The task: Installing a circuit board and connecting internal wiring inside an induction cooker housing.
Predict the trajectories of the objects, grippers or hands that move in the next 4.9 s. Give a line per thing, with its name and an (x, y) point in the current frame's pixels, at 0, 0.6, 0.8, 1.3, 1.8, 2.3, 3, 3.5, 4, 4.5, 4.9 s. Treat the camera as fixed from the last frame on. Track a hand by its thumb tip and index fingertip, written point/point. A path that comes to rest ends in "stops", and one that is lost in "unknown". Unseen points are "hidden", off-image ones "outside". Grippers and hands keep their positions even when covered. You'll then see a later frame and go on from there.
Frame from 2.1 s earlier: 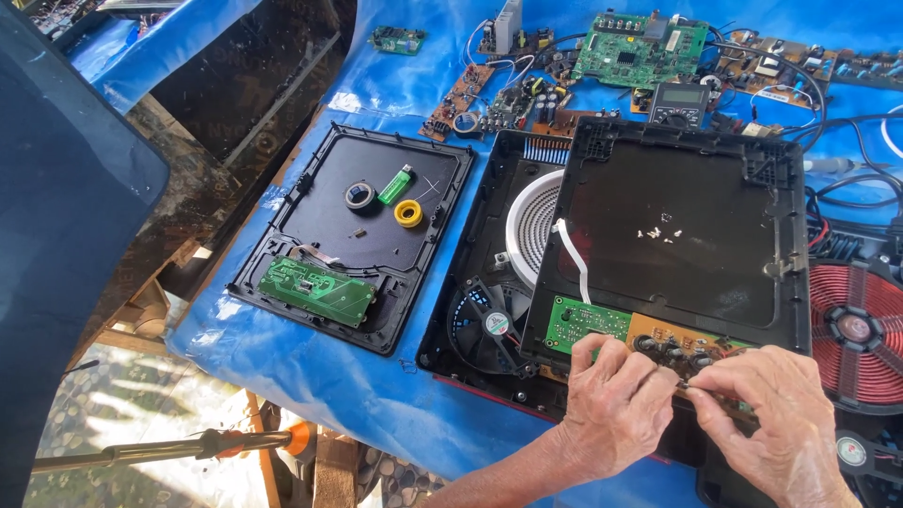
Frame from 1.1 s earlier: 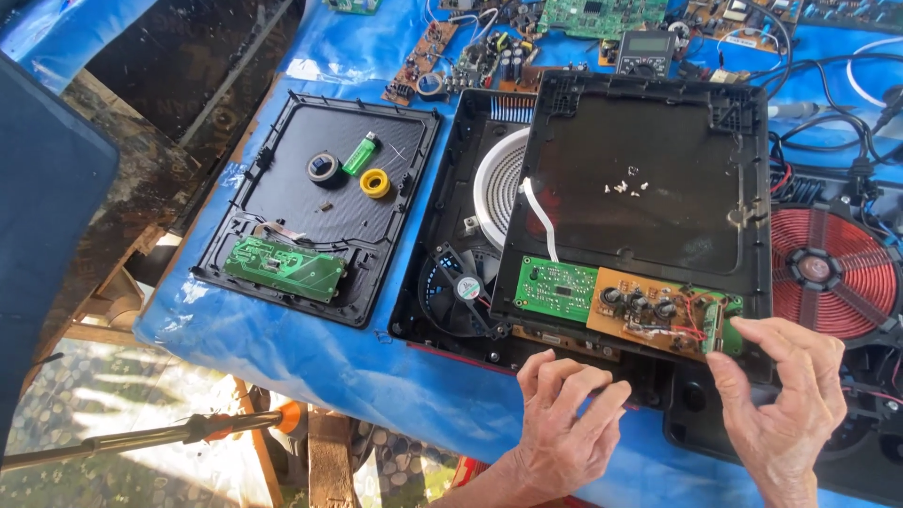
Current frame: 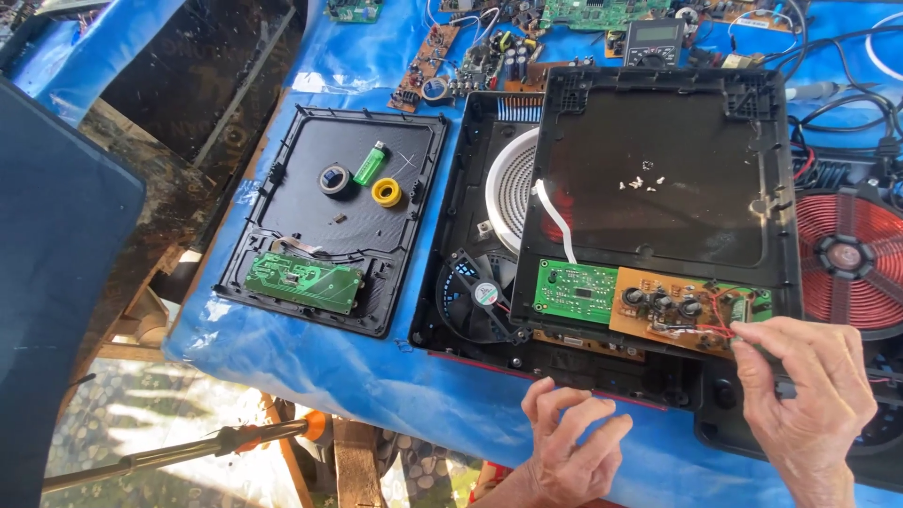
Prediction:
left hand: (607, 438)/(630, 425) (609, 424)/(638, 431) (612, 411)/(628, 408) (650, 315)/(664, 307) (665, 306)/(669, 316) (663, 313)/(665, 313) (681, 313)/(666, 313) (681, 316)/(676, 326) (654, 310)/(664, 319) (652, 308)/(661, 319) (650, 319)/(657, 328)
right hand: (739, 329)/(740, 329) (683, 318)/(678, 307) (667, 326)/(669, 310) (675, 327)/(686, 314) (683, 324)/(687, 312) (674, 320)/(683, 322) (688, 330)/(686, 317) (693, 331)/(692, 325) (667, 325)/(676, 328) (673, 325)/(675, 324) (669, 332)/(671, 332)

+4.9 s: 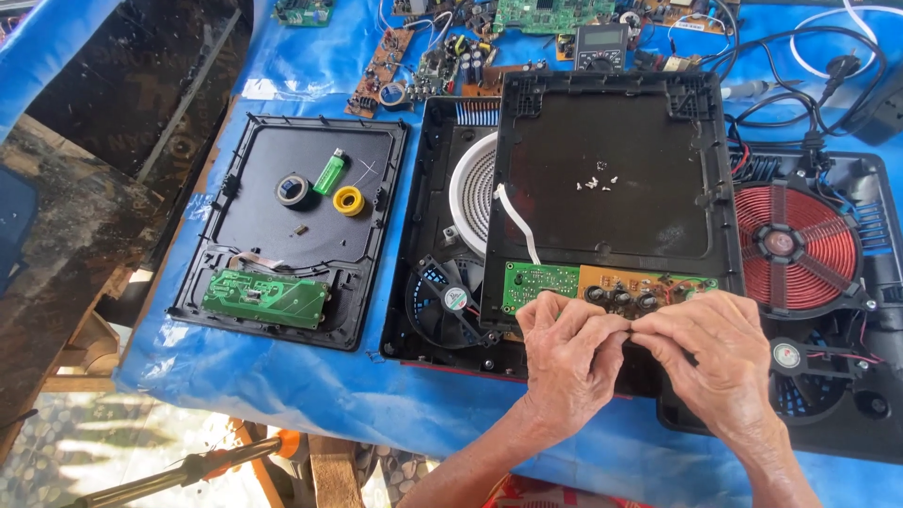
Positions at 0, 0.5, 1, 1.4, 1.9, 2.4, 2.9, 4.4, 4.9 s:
brown circuit board with wires: (636, 299) (634, 299) (636, 299) (635, 300) (637, 297) (641, 298) (649, 297) stops
left hand: (618, 318)/(626, 327) (615, 319)/(623, 328) (630, 323)/(625, 326) (635, 313)/(638, 315) (625, 315)/(641, 312) (644, 310)/(643, 312) (628, 296)/(637, 308) (636, 303)/(639, 311) (638, 302)/(639, 313)
right hand: (636, 328)/(638, 328) (639, 325)/(644, 333) (646, 323)/(646, 326) (650, 321)/(659, 328) (645, 326)/(654, 331) (649, 315)/(651, 326) (645, 300)/(657, 312) unknown

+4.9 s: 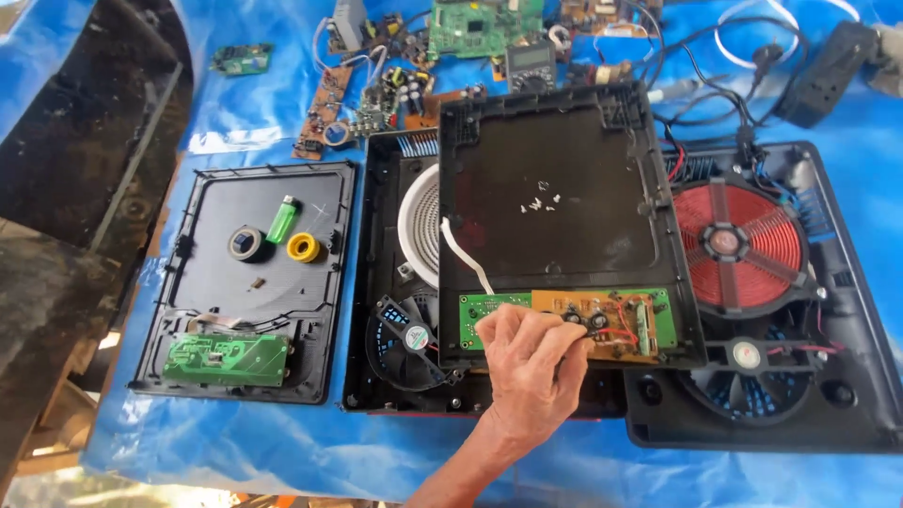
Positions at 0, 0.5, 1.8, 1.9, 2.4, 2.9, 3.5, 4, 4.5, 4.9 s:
brown circuit board with wires: (594, 326) (598, 325) (583, 307) (585, 308) (592, 308) (602, 291) (581, 271) (588, 272) (585, 275) (602, 275)
left hand: (581, 328)/(582, 340) (581, 326)/(582, 336) (561, 293)/(563, 306) (560, 296)/(565, 307) (539, 305)/(540, 289) (592, 314)/(563, 256) (553, 295)/(553, 255) (589, 271)/(582, 258) (565, 263)/(568, 255) (573, 244)/(580, 256)

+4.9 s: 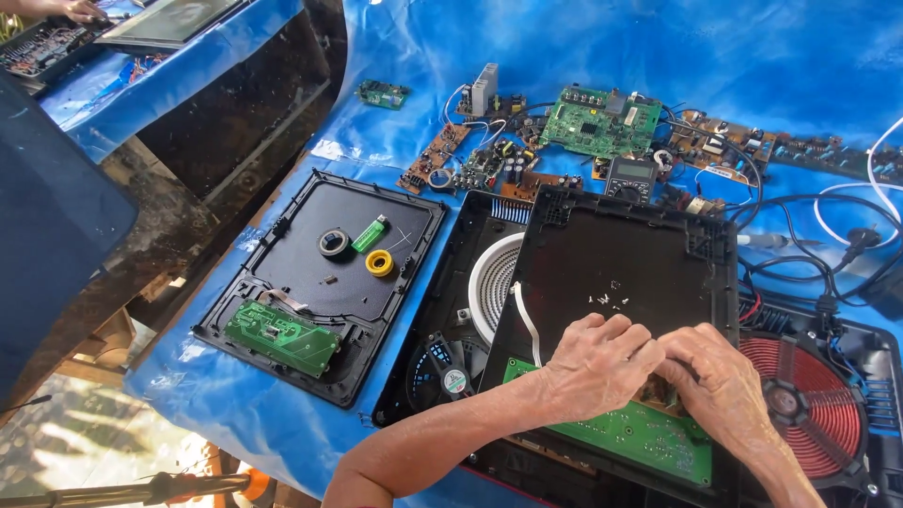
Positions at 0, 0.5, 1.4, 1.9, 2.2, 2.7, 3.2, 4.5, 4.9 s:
brown circuit board with wires: (652, 381) (647, 379) (633, 361) (633, 362) (647, 363) (651, 370) (637, 370) (647, 366) (638, 363)
left hand: (634, 342)/(639, 356) (643, 356)/(641, 354) (624, 352)/(618, 354) (641, 361)/(620, 357) (642, 354)/(630, 353) (657, 368)/(644, 366) (644, 365)/(627, 368) (644, 345)/(645, 352) (624, 320)/(635, 326)
right hand: (651, 360)/(652, 363) (653, 361)/(653, 360) (659, 355)/(655, 353) (658, 352)/(660, 355) (672, 350)/(665, 350) (664, 351)/(658, 349) (653, 366)/(658, 365) (670, 349)/(663, 351) (646, 342)/(646, 342)

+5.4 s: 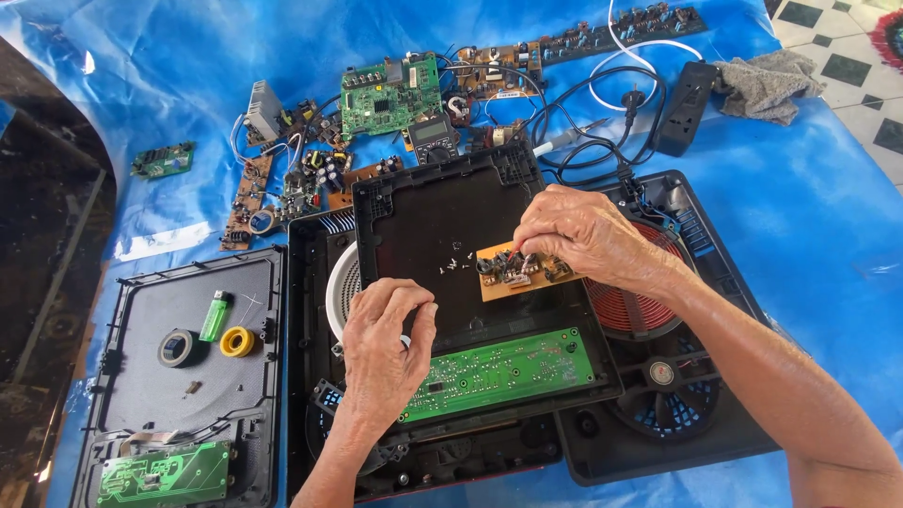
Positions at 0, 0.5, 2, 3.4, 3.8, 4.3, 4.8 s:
brown circuit board with wires: (528, 267) (512, 291) (520, 286) (516, 279) (511, 279) (506, 280) (501, 281)
left hand: (427, 302)/(435, 303) (429, 304)/(436, 304) (443, 304)/(442, 293) (488, 318)/(475, 274) (481, 308)/(471, 275) stops
right hand: (516, 244)/(511, 249) (511, 261)/(500, 265) (470, 274)/(464, 261) (503, 261)/(502, 269) (512, 255)/(506, 262) (552, 296)/(522, 240) (537, 284)/(517, 230)

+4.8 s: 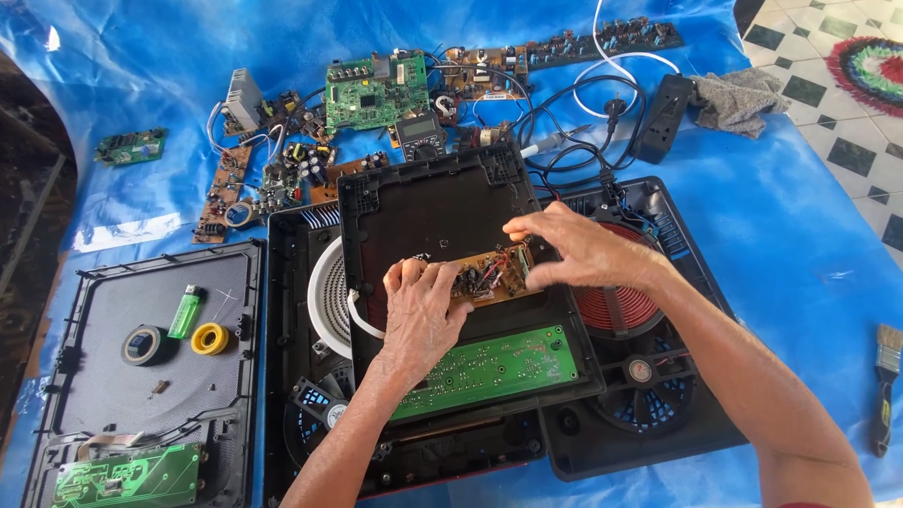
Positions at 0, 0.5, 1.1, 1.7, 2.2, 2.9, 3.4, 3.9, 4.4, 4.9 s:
left hand: (466, 308)/(458, 269) (465, 311)/(458, 271) (465, 312)/(459, 272) (484, 302)/(475, 269) (486, 285)/(481, 280) (469, 276)/(474, 272) (479, 277)/(478, 275) (463, 276)/(473, 294) (477, 281)/(474, 294) (481, 280)/(479, 287)
right hand: (522, 282)/(503, 229) (507, 255)/(498, 243) (505, 250)/(498, 242) (490, 259)/(490, 263) (495, 262)/(495, 267) (485, 265)/(485, 270) (494, 269)/(492, 267) (500, 276)/(497, 272) (497, 287)/(492, 266) (493, 281)/(495, 272)

